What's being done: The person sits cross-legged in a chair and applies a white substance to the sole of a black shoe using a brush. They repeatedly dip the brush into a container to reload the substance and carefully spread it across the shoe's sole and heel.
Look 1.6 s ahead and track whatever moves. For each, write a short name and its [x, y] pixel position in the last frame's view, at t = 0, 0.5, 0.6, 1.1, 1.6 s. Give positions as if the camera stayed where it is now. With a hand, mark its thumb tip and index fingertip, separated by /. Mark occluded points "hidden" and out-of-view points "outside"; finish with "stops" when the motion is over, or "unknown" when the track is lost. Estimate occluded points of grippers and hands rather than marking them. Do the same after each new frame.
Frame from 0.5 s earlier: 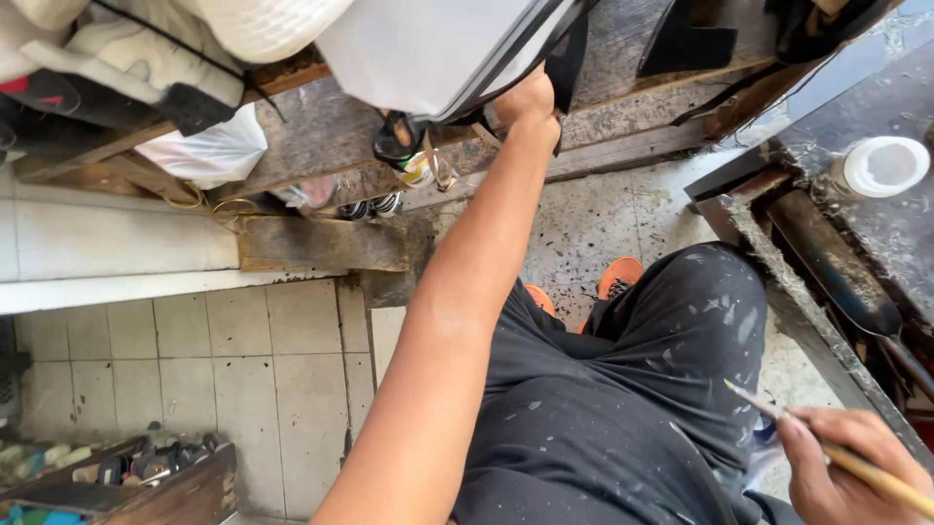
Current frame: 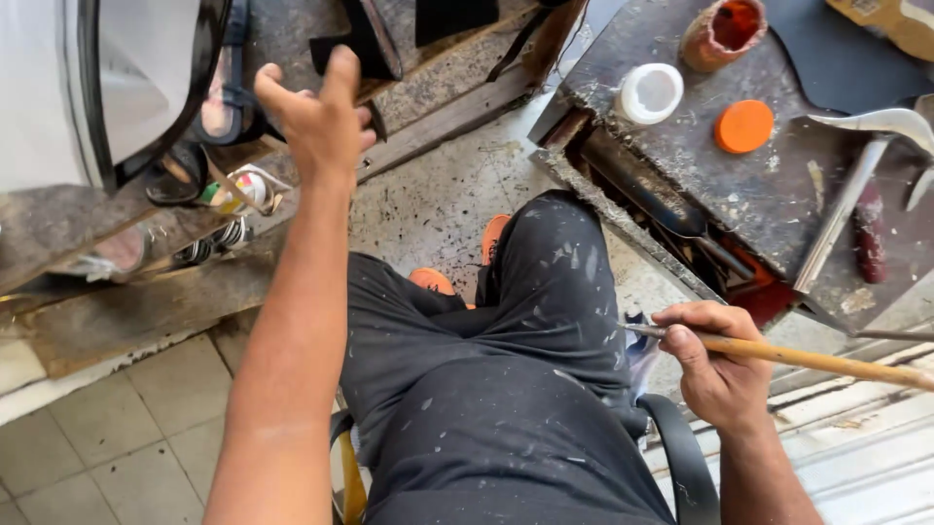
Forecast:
wooden-handled brush: [795, 356] [796, 205] [798, 141] [790, 138] [805, 71]
left hand: [339, 57]/[282, 68] [391, 368]/[348, 340] [391, 367]/[345, 339] [397, 388]/[358, 353] [397, 387]/[355, 356]
right hand: [676, 333]/[688, 318] [704, 264]/[727, 244] [723, 261]/[737, 235] [772, 227]/[807, 195] [731, 140]/[745, 119]

